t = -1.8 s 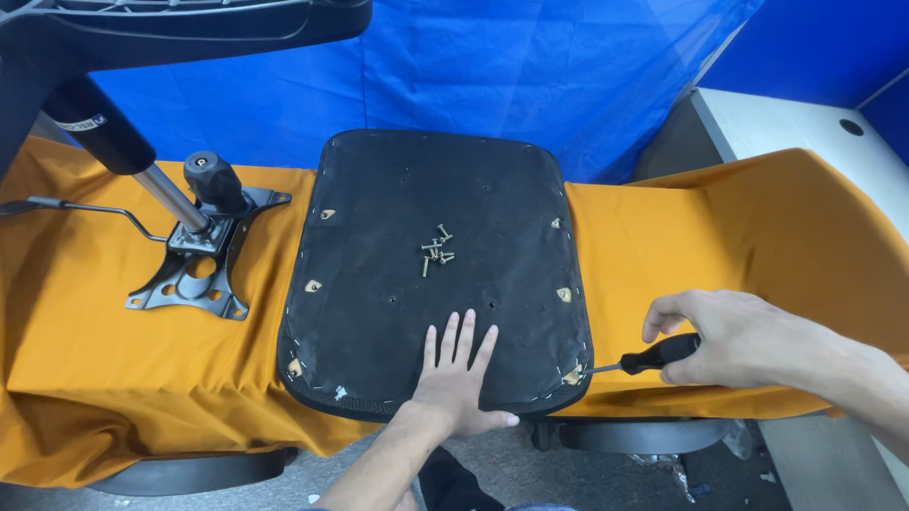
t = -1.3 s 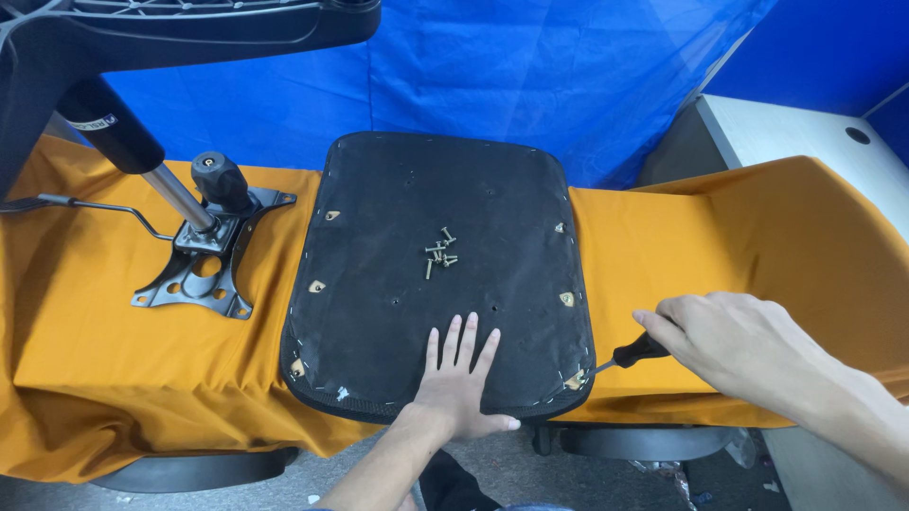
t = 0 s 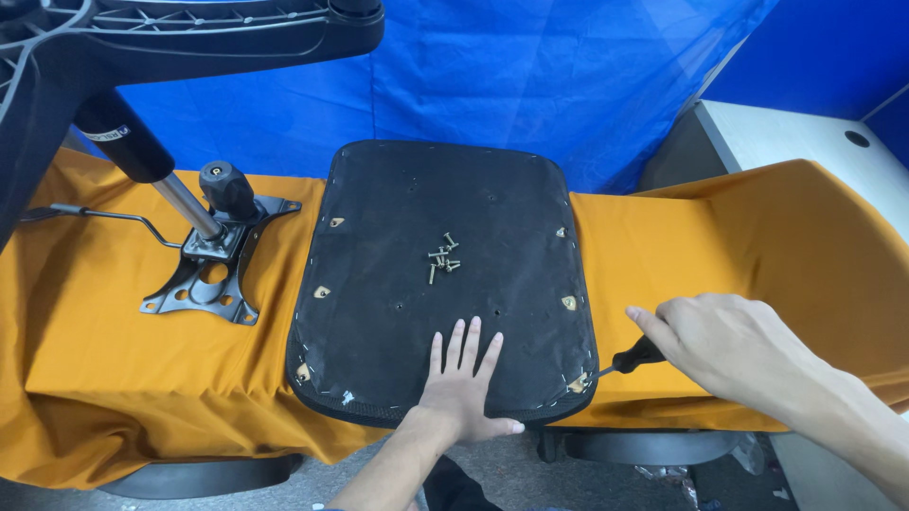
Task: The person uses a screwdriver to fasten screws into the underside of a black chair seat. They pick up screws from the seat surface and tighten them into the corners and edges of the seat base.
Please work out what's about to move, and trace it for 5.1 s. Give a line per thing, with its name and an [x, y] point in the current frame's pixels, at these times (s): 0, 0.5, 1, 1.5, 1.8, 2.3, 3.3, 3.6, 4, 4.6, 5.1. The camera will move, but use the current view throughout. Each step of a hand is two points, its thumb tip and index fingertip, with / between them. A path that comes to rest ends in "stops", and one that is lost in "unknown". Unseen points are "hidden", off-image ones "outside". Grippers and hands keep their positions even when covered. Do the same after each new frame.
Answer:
right hand: [641, 326]/[680, 338] [646, 346]/[668, 333] [652, 334]/[676, 330] [647, 338]/[657, 319] [660, 373]/[641, 335] [619, 334]/[662, 371] [639, 318]/[687, 355] [625, 320]/[684, 368] [630, 329]/[667, 334] [653, 367]/[642, 347] [623, 318]/[692, 384]

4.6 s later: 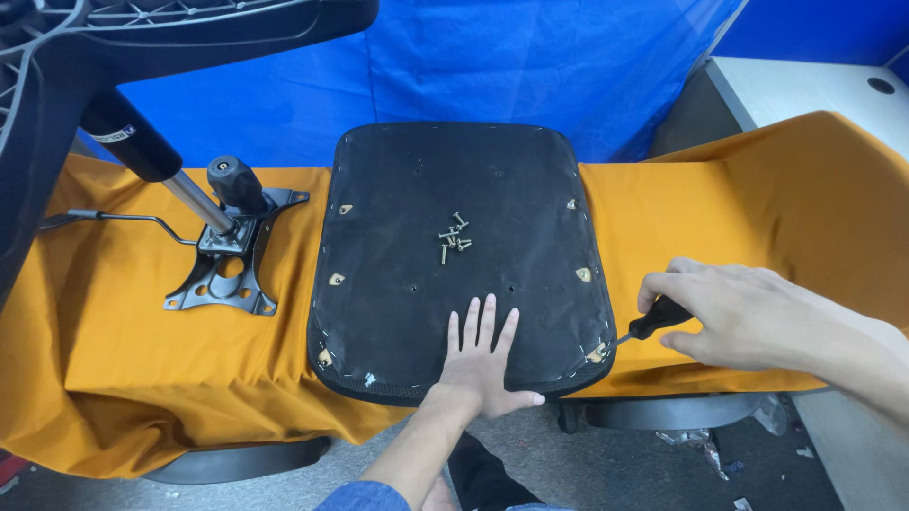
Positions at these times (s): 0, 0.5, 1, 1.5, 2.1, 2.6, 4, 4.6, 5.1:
right hand: [670, 330]/[659, 311] [638, 284]/[711, 346] [697, 330]/[675, 300] [667, 310]/[692, 303] [686, 327]/[662, 289] [633, 292]/[699, 343] [647, 298]/[670, 293] [682, 335]/[658, 310] [655, 337]/[644, 316]

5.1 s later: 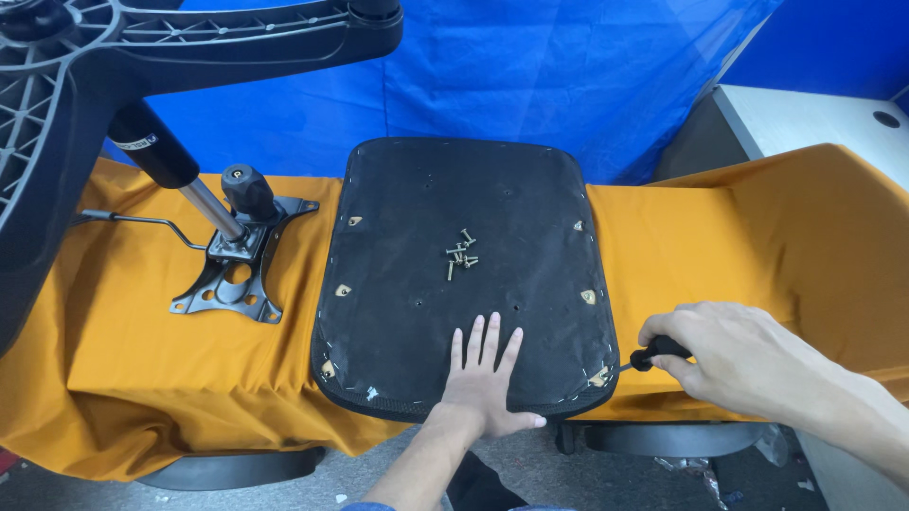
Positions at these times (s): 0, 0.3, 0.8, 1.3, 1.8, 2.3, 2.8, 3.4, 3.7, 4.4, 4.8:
black-handled screwdriver: [648, 358] [647, 358] [644, 353] [631, 357] [626, 287] [562, 229] [548, 223] [507, 216] [471, 202] [386, 157] [369, 147]
silver screw: hidden hidden hidden hidden hidden hidden hidden [366, 217] [357, 210] [363, 207] [353, 197]
left hand: [540, 425]/[514, 328] [539, 424]/[515, 329] [540, 422]/[515, 327] [539, 424]/[515, 326] [537, 381]/[517, 320] [445, 241]/[433, 223] [443, 233]/[440, 231] [370, 214]/[365, 207] [357, 210]/[357, 204] [360, 202]/[353, 200] [354, 198]/[352, 194]
right hand: [660, 364]/[648, 343] [658, 363]/[661, 345] [639, 355]/[648, 334] [630, 340]/[642, 336] [635, 274]/[642, 275] [570, 235]/[583, 220] [553, 222]/[566, 214] [518, 214]/[523, 206] [484, 202]/[486, 188] [391, 151]/[400, 133] [376, 142]/[378, 121]

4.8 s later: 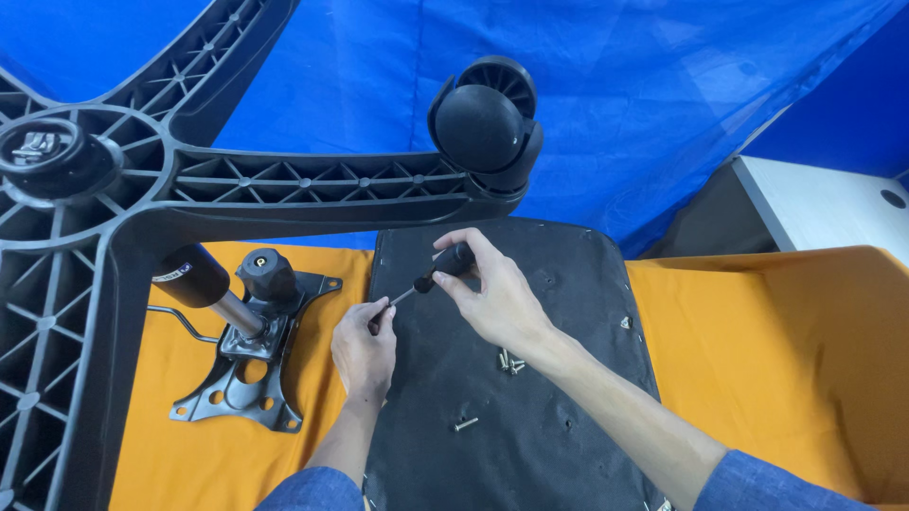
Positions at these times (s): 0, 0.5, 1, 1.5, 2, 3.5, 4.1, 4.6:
black-handled screwdriver: [429, 280] [420, 275] [401, 271] [398, 276] [389, 284] [406, 300] stops
right hand: [439, 276]/[440, 247] [431, 279]/[425, 244] [403, 270]/[397, 243] [386, 268]/[405, 247] [382, 267]/[385, 256] [393, 274]/[416, 273] [418, 282]/[401, 273] [401, 268]/[422, 266]

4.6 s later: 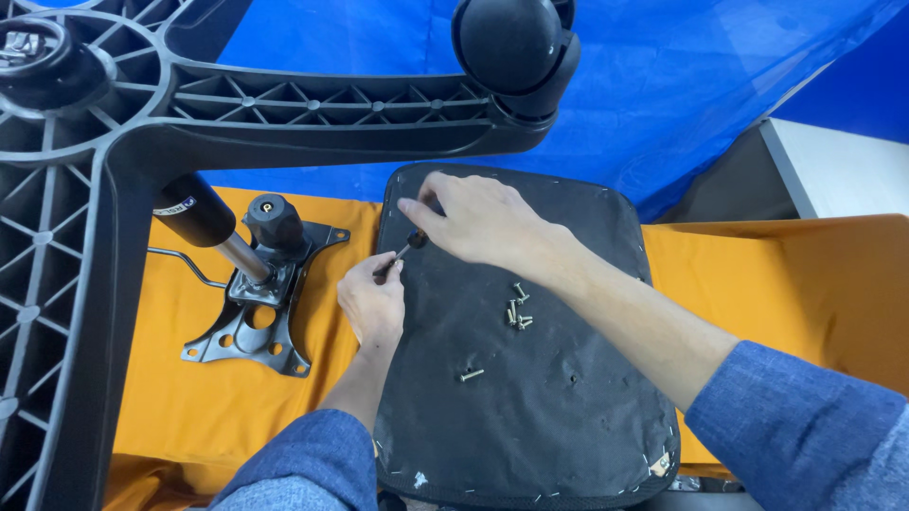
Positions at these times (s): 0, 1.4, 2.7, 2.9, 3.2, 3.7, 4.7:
black-handled screwdriver: [419, 237] [413, 226] [393, 232] [393, 232] [392, 229] [398, 220] [394, 239]
right hand: [412, 209]/[433, 210] [421, 222]/[412, 205] [391, 225]/[373, 201] [373, 222]/[402, 201] [369, 191]/[401, 213] [387, 182]/[398, 210] [392, 207]/[391, 195]

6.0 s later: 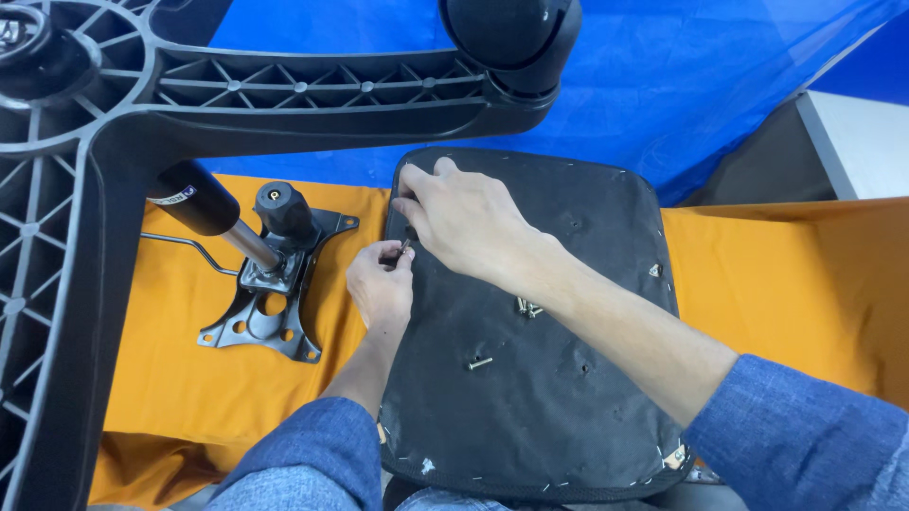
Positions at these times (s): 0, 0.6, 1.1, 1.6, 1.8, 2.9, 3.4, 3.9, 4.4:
black-handled screwdriver: [411, 233] [420, 217] [420, 215] [426, 221] [421, 220] [404, 220] [416, 236] [407, 227] [412, 216]
right hand: [402, 207]/[417, 192] [422, 188]/[420, 189] [422, 202]/[424, 190] [428, 204]/[424, 168] [431, 211]/[415, 199] [396, 203]/[398, 202] [398, 199]/[430, 213] [397, 162]/[384, 213] [421, 158]/[408, 174]

